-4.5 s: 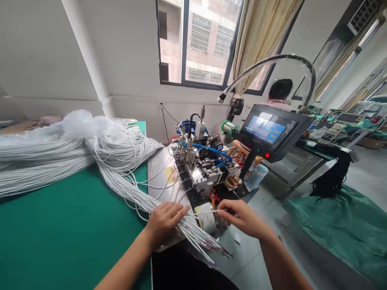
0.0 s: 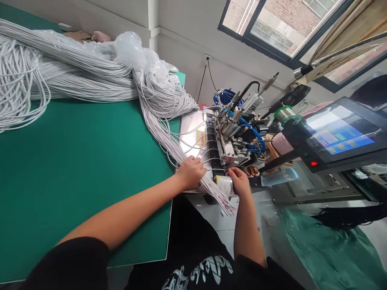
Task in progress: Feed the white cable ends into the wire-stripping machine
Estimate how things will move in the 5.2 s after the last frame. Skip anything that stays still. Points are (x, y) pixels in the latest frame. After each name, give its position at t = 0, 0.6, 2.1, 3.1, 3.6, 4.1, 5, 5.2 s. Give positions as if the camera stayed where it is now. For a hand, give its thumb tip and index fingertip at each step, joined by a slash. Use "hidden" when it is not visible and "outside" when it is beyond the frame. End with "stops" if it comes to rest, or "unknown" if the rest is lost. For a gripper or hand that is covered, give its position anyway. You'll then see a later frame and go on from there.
white cable: (216, 169) (211, 160) hidden hidden hidden hidden hidden hidden
white cable: hidden hidden (218, 173) (218, 170) (218, 170) (211, 159) stops
left hand: (200, 176)/(202, 173) (204, 169)/(207, 170) (209, 170)/(212, 173) (206, 170)/(211, 170) (204, 172)/(211, 170) (203, 171)/(210, 170) (209, 175)/(214, 177) (209, 175)/(210, 178)
right hand: (229, 169)/(229, 174) (233, 191)/(230, 192) (228, 171)/(228, 173) (226, 169)/(228, 173) (226, 168)/(228, 174) (232, 179)/(231, 183) (240, 184)/(239, 182) (242, 186)/(240, 182)

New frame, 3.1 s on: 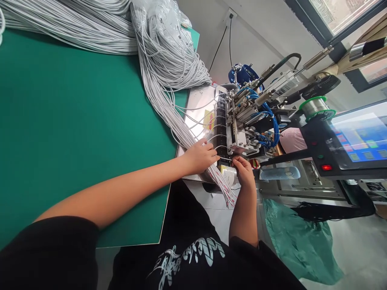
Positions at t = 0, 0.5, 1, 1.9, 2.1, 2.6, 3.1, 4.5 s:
white cable: (225, 159) (224, 158) (220, 147) (220, 147) (220, 147) (220, 147) (220, 147) hidden
white cable: hidden hidden hidden (238, 173) (238, 174) (233, 169) (231, 166) (225, 159)
left hand: (211, 157)/(217, 158) (208, 159)/(216, 158) (208, 157)/(216, 158) (216, 163)/(221, 166) (216, 164)/(216, 167) (215, 167)/(213, 168) (210, 159)/(210, 164) (205, 160)/(213, 160)
right hand: (233, 159)/(233, 164) (233, 158)/(233, 164) (239, 172)/(236, 174) (248, 177)/(246, 175) (249, 180)/(248, 176) (247, 166)/(244, 165) (243, 165)/(238, 162) (233, 159)/(234, 164)

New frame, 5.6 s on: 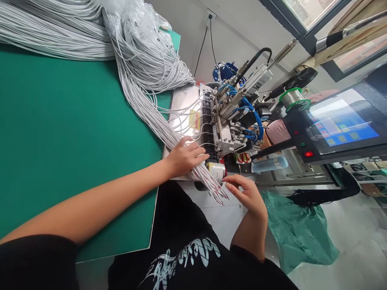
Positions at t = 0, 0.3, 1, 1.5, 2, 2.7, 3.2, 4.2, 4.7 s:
white cable: hidden hidden hidden hidden (226, 173) (217, 163) (214, 158) (211, 156) (207, 144)
left hand: (199, 155)/(208, 156) (203, 164)/(211, 167) (203, 165)/(212, 167) (202, 165)/(212, 166) (206, 169)/(206, 169) (203, 162)/(202, 163) (200, 155)/(204, 156) (197, 153)/(198, 156) (199, 153)/(203, 155)
right hand: (226, 185)/(224, 185) (232, 190)/(230, 194) (229, 193)/(229, 197) (220, 196)/(219, 197) (242, 171)/(241, 170) (233, 157)/(229, 156) (225, 158)/(224, 157) (222, 156)/(222, 161) (225, 177)/(221, 180)

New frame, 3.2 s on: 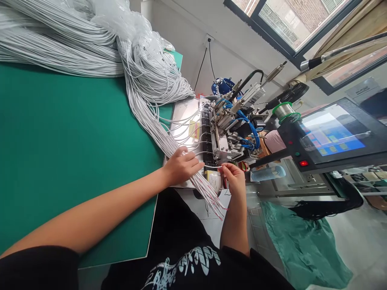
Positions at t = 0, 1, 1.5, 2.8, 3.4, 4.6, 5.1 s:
white cable: (212, 167) (209, 165) (206, 152) (206, 152) (206, 152) hidden hidden
white cable: hidden hidden hidden (212, 168) (212, 169) (211, 164) (206, 153)
right hand: (222, 166)/(222, 166) (220, 164)/(220, 169) (222, 185)/(219, 188) (225, 164)/(222, 164) (222, 167)/(221, 167) (220, 164)/(220, 168) (230, 173)/(227, 179)

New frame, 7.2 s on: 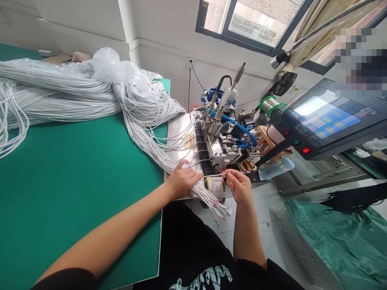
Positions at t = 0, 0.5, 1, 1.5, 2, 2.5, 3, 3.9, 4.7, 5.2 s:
right hand: (228, 173)/(224, 172) (224, 174)/(223, 173) (224, 173)/(223, 174) (219, 170)/(220, 175) stops

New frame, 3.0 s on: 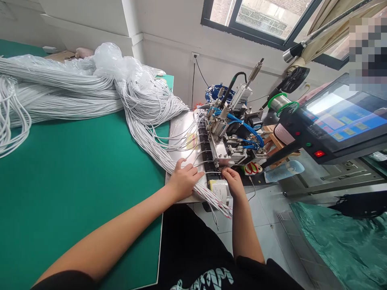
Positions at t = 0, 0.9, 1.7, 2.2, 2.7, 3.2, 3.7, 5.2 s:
white cable: (212, 172) (212, 172) (212, 172) (212, 172) (212, 172) (212, 172) (206, 162) hidden
right hand: (222, 171)/(224, 177) (222, 171)/(224, 177) (222, 171)/(224, 176) (222, 171)/(224, 176) (222, 171)/(224, 176) (222, 172)/(225, 179) (232, 174)/(231, 179) (236, 184)/(233, 185)

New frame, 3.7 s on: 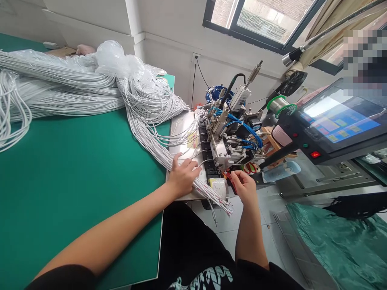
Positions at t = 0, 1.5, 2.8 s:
bundle of white cables: (147, 141) (153, 143) (160, 142)
white cable: hidden (220, 182) (215, 171)
right hand: (231, 173)/(230, 177) (235, 182)/(233, 183) (228, 169)/(223, 169)

